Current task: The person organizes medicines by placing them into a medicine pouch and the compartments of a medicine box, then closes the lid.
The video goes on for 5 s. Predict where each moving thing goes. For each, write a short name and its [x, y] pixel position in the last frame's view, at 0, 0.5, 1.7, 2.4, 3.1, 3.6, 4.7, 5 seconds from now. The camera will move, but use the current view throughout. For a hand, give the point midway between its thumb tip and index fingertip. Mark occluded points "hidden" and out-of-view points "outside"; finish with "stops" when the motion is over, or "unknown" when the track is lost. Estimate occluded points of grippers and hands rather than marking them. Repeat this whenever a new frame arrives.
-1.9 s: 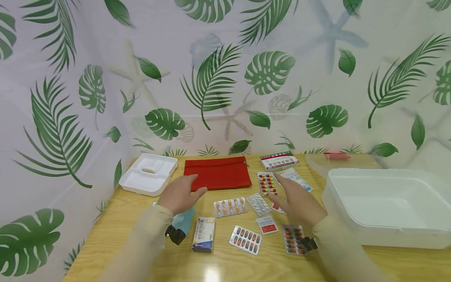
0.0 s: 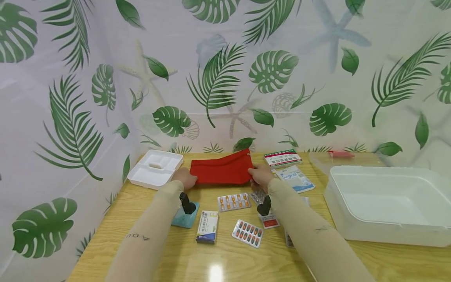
red zippered pouch: [221, 170] [229, 160] [240, 163] [246, 173] [260, 167] [246, 170] [231, 167] [231, 167]
left hand: [203, 175] [208, 168] [213, 155] [216, 156] [233, 166] [257, 177] [255, 180] [253, 180]
right hand: [253, 167] [264, 158] [283, 154] [288, 151] [286, 154] [256, 174] stops

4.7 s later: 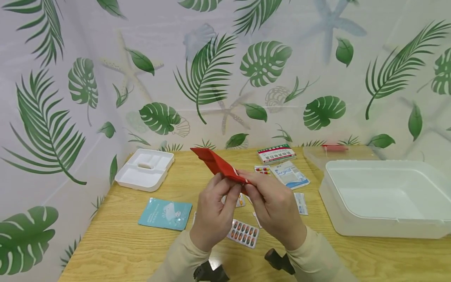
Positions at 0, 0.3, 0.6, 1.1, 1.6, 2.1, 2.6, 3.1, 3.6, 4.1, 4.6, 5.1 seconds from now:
red zippered pouch: [223, 168] [222, 168] [223, 173] [225, 181] [229, 183] [233, 184] [241, 189] [243, 186] [241, 174] [249, 168] [247, 169] [240, 175]
left hand: [249, 180] [247, 180] [246, 181] [248, 186] [243, 182] [238, 181] [236, 185] [230, 182] [217, 170] [201, 163] [198, 164] [204, 166]
right hand: [248, 176] [248, 177] [249, 180] [250, 181] [258, 176] [268, 171] [280, 172] [286, 167] [287, 156] [299, 149] [296, 152] [288, 155]

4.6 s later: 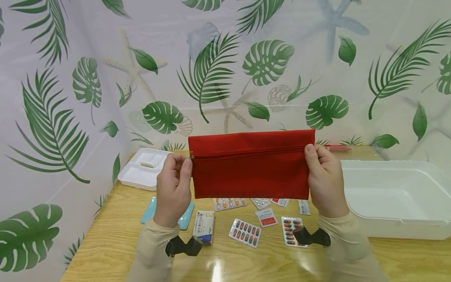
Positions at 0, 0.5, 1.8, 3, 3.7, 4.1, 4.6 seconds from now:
red zippered pouch: [252, 164] [244, 171] [241, 167] [243, 172] [244, 163] [247, 161] [258, 164]
left hand: [202, 159] [208, 161] [218, 167] [206, 157] [207, 153] [203, 149] [182, 161]
right hand: [301, 147] [293, 150] [281, 155] [290, 152] [293, 145] [296, 140] [302, 141]

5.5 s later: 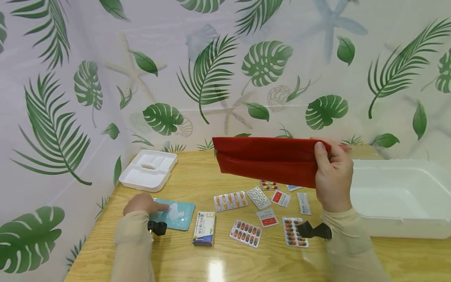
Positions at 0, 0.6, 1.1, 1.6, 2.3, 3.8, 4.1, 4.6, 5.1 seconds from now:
red zippered pouch: [270, 161] [270, 156] [269, 158] [267, 160] [266, 158] [266, 161] [261, 166] [251, 172] [248, 170]
teal flat packet: [170, 214] [170, 214] [169, 213] [170, 213] [170, 207] [197, 150] [226, 157] [234, 165] [232, 169]
left hand: [172, 202] [154, 201] [162, 209] [166, 210] [164, 200] [186, 155] [205, 157] [214, 160] [222, 165]
right hand: [313, 140] [314, 136] [315, 138] [313, 139] [312, 136] [303, 139] [299, 141] [291, 145] [291, 145]

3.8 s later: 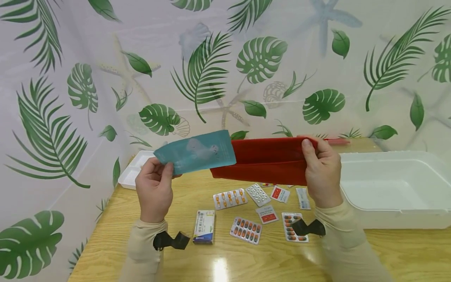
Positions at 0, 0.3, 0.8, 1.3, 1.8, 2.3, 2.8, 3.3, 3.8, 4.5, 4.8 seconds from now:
red zippered pouch: [264, 161] [259, 166] [249, 173] [247, 171] [244, 177] [234, 182] [240, 170] [242, 176] [231, 180] [241, 170] [241, 170]
teal flat packet: [195, 153] [225, 159] [232, 167] [231, 171] [224, 177] [238, 187] [229, 178] [221, 175] [235, 187] hidden hidden
left hand: [184, 159] [204, 161] [212, 164] [221, 168] [223, 169] [239, 182] [228, 175] [214, 166] [240, 182] [193, 157] [207, 162]
right hand: [301, 138] [296, 141] [288, 145] [288, 145] [280, 149] [269, 155] [283, 147] [276, 151] [267, 157] [287, 146] [289, 144]

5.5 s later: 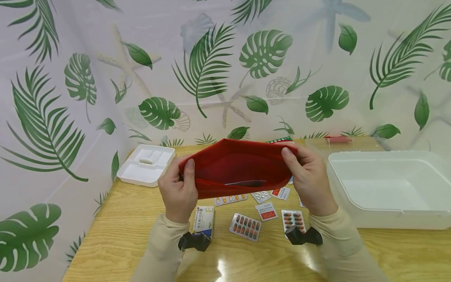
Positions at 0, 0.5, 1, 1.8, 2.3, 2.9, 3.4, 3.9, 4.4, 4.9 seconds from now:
red zippered pouch: [237, 168] [227, 167] [206, 156] [196, 155] [199, 158] [203, 160] [206, 161] [207, 163] [213, 166] [218, 170]
white and blue surgical packet: hidden [288, 173] [288, 173] [287, 168] [286, 167] [288, 167] [287, 152] [289, 125] [287, 123] [285, 123]
left hand: [205, 157] [190, 153] [171, 149] [162, 148] [165, 149] [169, 149] [173, 150] [176, 150] [181, 150] [188, 152]
right hand: [281, 147] [280, 147] [295, 140] [294, 160] [294, 171] [296, 167] [299, 150] [303, 135] [304, 133] [306, 131]

